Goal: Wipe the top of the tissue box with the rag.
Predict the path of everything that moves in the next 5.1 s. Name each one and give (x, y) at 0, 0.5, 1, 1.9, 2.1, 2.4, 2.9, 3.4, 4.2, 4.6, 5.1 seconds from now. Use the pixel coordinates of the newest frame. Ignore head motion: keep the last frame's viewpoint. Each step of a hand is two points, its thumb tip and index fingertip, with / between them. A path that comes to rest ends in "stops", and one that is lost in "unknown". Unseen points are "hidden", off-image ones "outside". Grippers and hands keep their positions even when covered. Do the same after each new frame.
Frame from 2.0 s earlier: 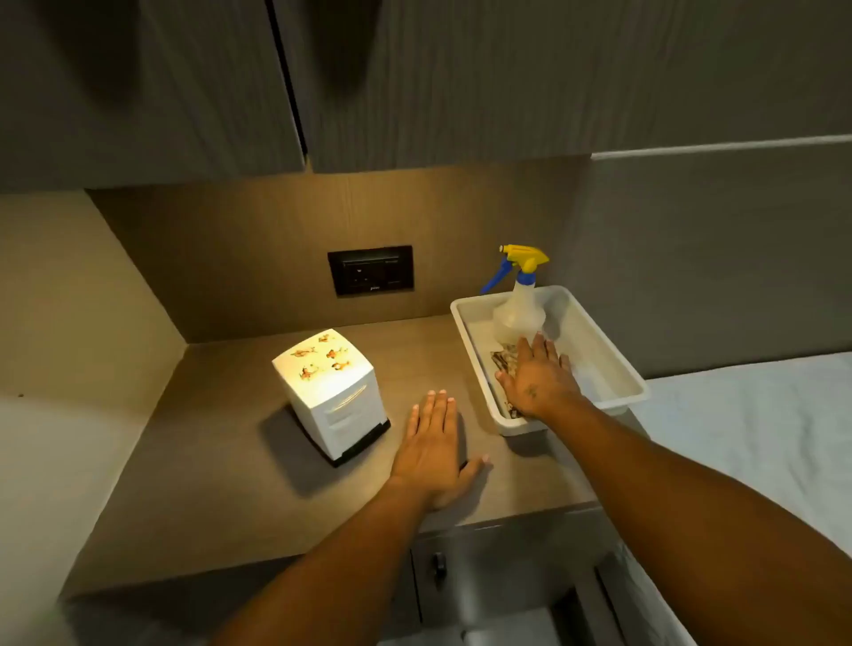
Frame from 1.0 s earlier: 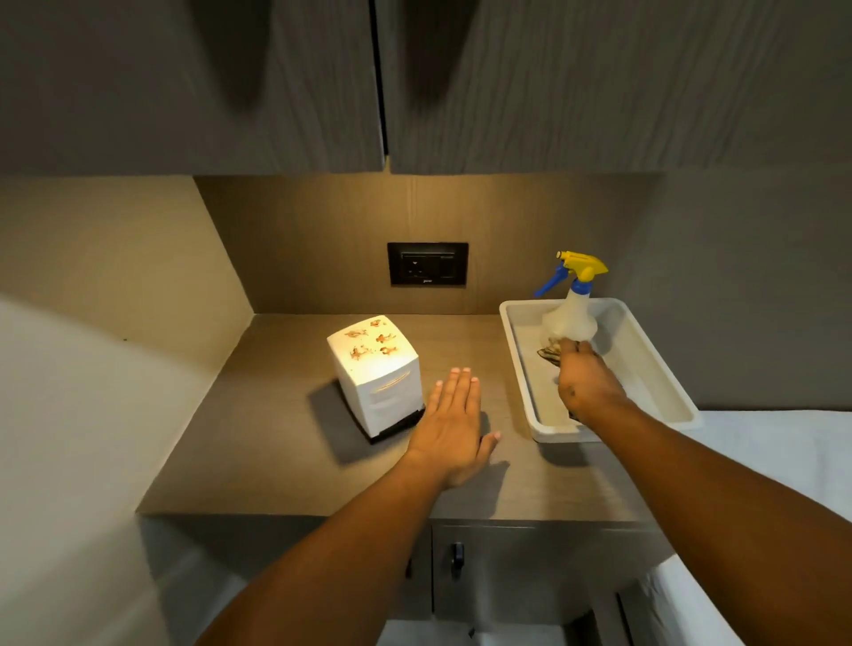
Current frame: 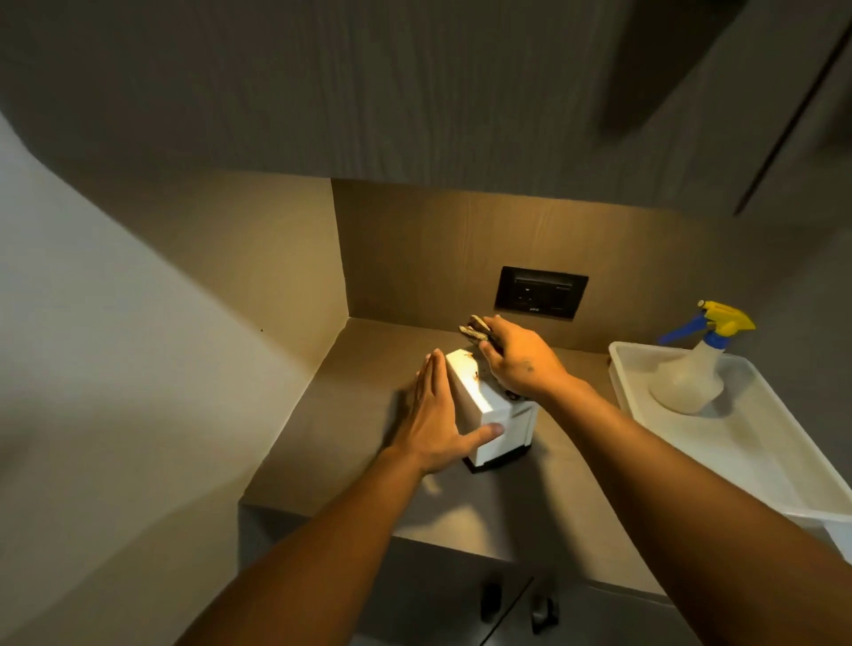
checkered rag: (482, 337) (483, 352) (479, 357) (474, 362) (464, 348) (476, 362) (477, 364) (473, 362) (484, 344) (485, 341) (480, 354)
left hand: (503, 427)/(437, 351) (508, 436)/(452, 363) stops
right hand: (480, 343)/(477, 328) (495, 361)/(488, 332) (495, 360)/(480, 333) (463, 363)/(466, 337) (457, 342)/(464, 333) (470, 357)/(474, 336) (474, 355)/(476, 338) (461, 365)/(470, 341) (480, 333)/(491, 338) (481, 336)/(493, 336) (478, 346)/(488, 340)

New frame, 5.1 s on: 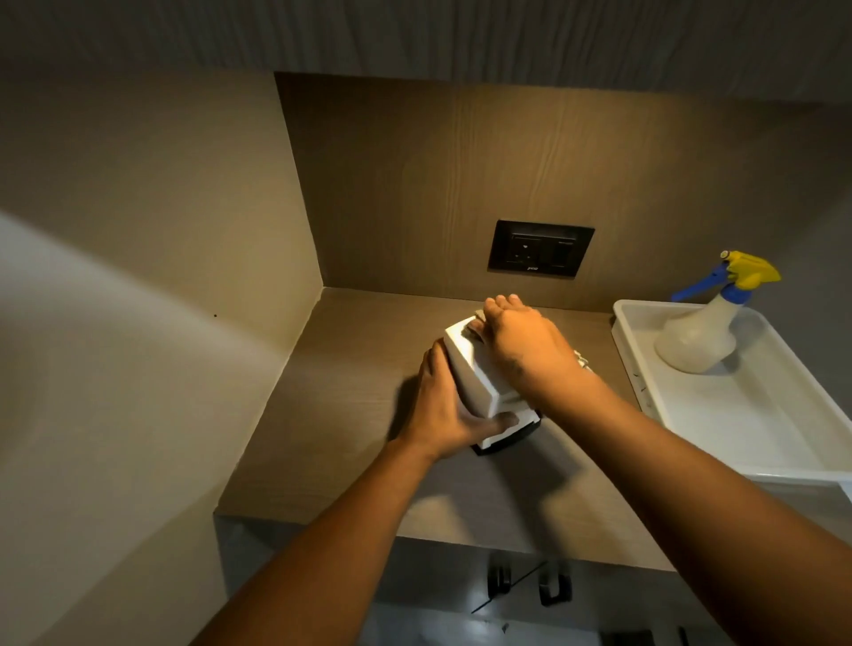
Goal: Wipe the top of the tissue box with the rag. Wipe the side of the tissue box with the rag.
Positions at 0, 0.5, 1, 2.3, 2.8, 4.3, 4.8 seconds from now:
checkered rag: (479, 326) (462, 325) (459, 335) (598, 434) (572, 410) (532, 389) (525, 406)
white tissue box: (489, 385) (490, 392) (484, 389) (522, 388) stops
left hand: (520, 420)/(453, 335) (515, 418)/(455, 344) (504, 412)/(461, 342) (533, 356)/(465, 280) (535, 339)/(524, 305) stops
right hand: (477, 319)/(487, 310) (464, 340)/(469, 298) (474, 360)/(458, 316) (613, 417)/(602, 406) (601, 390)/(586, 379) (558, 372)/(557, 353) (553, 385)/(555, 367)

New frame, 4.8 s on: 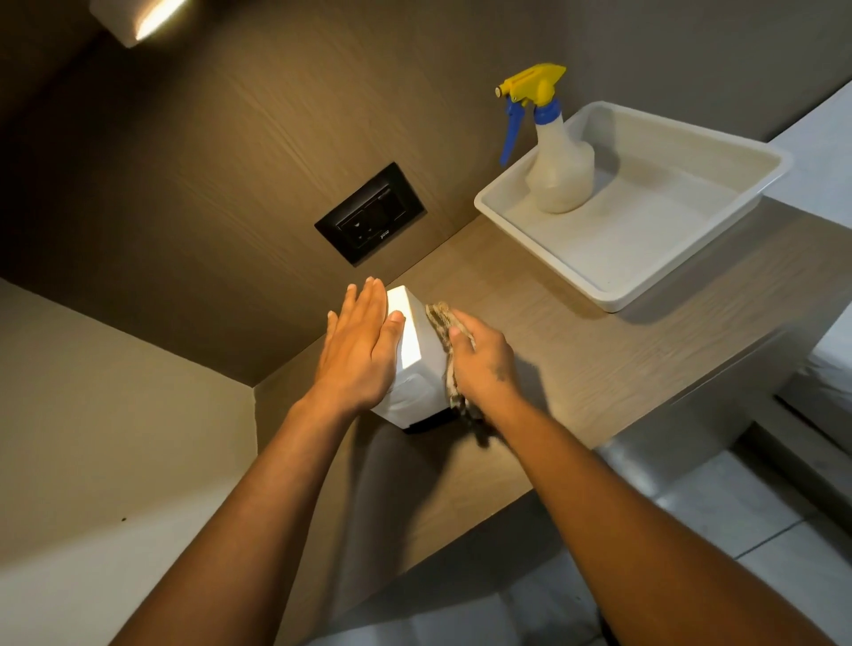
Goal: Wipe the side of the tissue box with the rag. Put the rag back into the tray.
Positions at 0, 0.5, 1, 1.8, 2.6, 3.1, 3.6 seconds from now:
checkered rag: (450, 362) (441, 359) (451, 364) (425, 372) (442, 344) (434, 337) (624, 200)
white tissue box: (414, 362) (410, 363) (411, 363) (402, 370) (410, 367) (405, 369) (395, 366)
left hand: (395, 313)/(378, 279) (395, 314)/(376, 280) (395, 310)/(377, 277) (381, 310)/(369, 282) (384, 309)/(371, 281) (388, 308)/(372, 281) (562, 276)/(499, 235)
right hand: (456, 327)/(450, 308) (450, 323)/(445, 302) (460, 327)/(454, 308) (433, 360)/(410, 332) (436, 317)/(437, 304) (431, 301)/(421, 287) (608, 160)/(600, 160)

